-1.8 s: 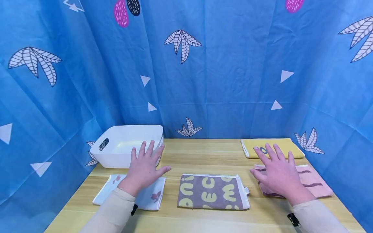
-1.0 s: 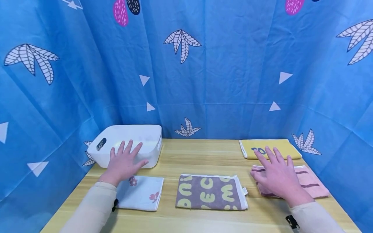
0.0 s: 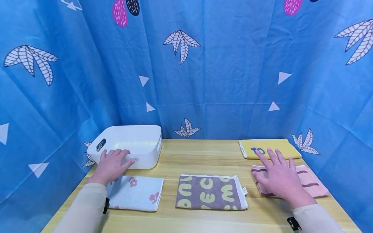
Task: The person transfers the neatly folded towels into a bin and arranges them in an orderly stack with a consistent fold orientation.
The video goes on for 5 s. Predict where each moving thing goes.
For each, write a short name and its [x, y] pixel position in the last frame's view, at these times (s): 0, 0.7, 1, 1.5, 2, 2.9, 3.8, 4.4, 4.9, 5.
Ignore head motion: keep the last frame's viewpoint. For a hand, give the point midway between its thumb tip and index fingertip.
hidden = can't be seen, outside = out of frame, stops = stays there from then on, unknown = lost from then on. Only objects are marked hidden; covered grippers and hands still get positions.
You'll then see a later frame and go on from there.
white plastic bin: [125, 146] [125, 146] [124, 146] [127, 147] [133, 147] [156, 147] [180, 147] [193, 146] [203, 147] [203, 146]
left hand: [129, 157] [128, 157] [128, 157] [132, 158] [138, 158] [163, 159] [186, 159] [200, 158] [211, 158] [211, 158]

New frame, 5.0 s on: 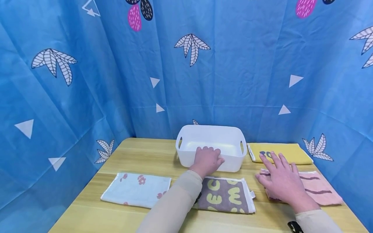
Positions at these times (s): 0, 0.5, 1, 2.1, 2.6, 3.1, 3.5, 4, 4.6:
left hand: [219, 159] [221, 159] [220, 154] [185, 182] [184, 195] [184, 196] [183, 193] stops
right hand: [256, 165] [255, 164] [255, 165] [245, 191] [244, 194] stops

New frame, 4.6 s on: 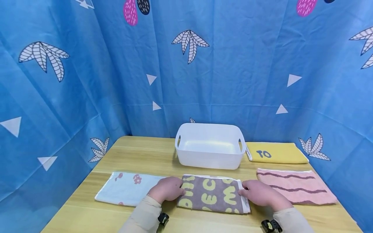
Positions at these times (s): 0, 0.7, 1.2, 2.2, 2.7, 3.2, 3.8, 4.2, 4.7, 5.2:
gray-purple towel with yellow letters: [213, 194] [212, 191] [211, 189] [209, 184] [210, 180] [211, 178] [211, 173] [209, 169] [209, 166] [209, 161]
left hand: [179, 193] [179, 191] [178, 188] [177, 182] [176, 180] [175, 178] [172, 175] [172, 172] [174, 168] [176, 161]
right hand: [239, 194] [240, 192] [240, 191] [238, 184] [238, 181] [240, 179] [243, 173] [239, 169] [238, 166] [237, 161]

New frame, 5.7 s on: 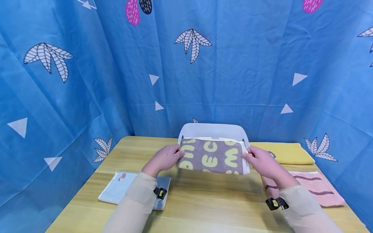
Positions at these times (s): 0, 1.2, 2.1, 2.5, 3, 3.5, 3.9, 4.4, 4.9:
gray-purple towel with yellow letters: [213, 155] [212, 143] [211, 138] [212, 136] [211, 138] [211, 139] [209, 149] stops
left hand: [180, 155] [182, 143] [182, 136] [184, 135] [184, 136] stops
right hand: [242, 156] [240, 143] [237, 138] [237, 136] [238, 136] stops

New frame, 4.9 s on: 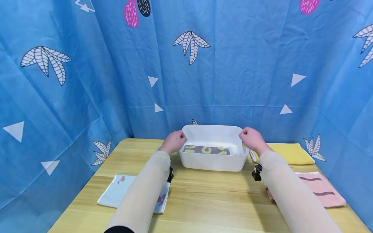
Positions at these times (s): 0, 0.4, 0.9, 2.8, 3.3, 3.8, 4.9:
pale blue towel with pink flowers: [118, 191] [118, 191] [118, 191] [118, 191] [118, 191] [118, 191] [136, 194]
left hand: [183, 140] [183, 140] [183, 140] [179, 149] [166, 165] [153, 178] [146, 191]

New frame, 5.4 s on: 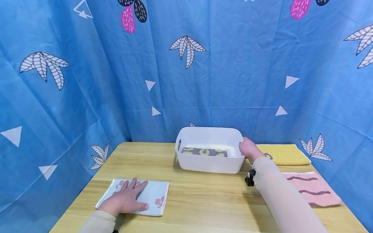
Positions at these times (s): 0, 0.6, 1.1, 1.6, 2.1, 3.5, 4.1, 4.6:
pale blue towel with pink flowers: [134, 197] [141, 196] [152, 195] [165, 195] [180, 197] [210, 196] stops
left hand: [145, 194] [151, 194] [162, 194] [174, 194] [190, 196] [219, 195] [210, 188] [193, 178]
right hand: [240, 143] [240, 142] [239, 142] [239, 142] [239, 143] [239, 143] [239, 138] [246, 151]

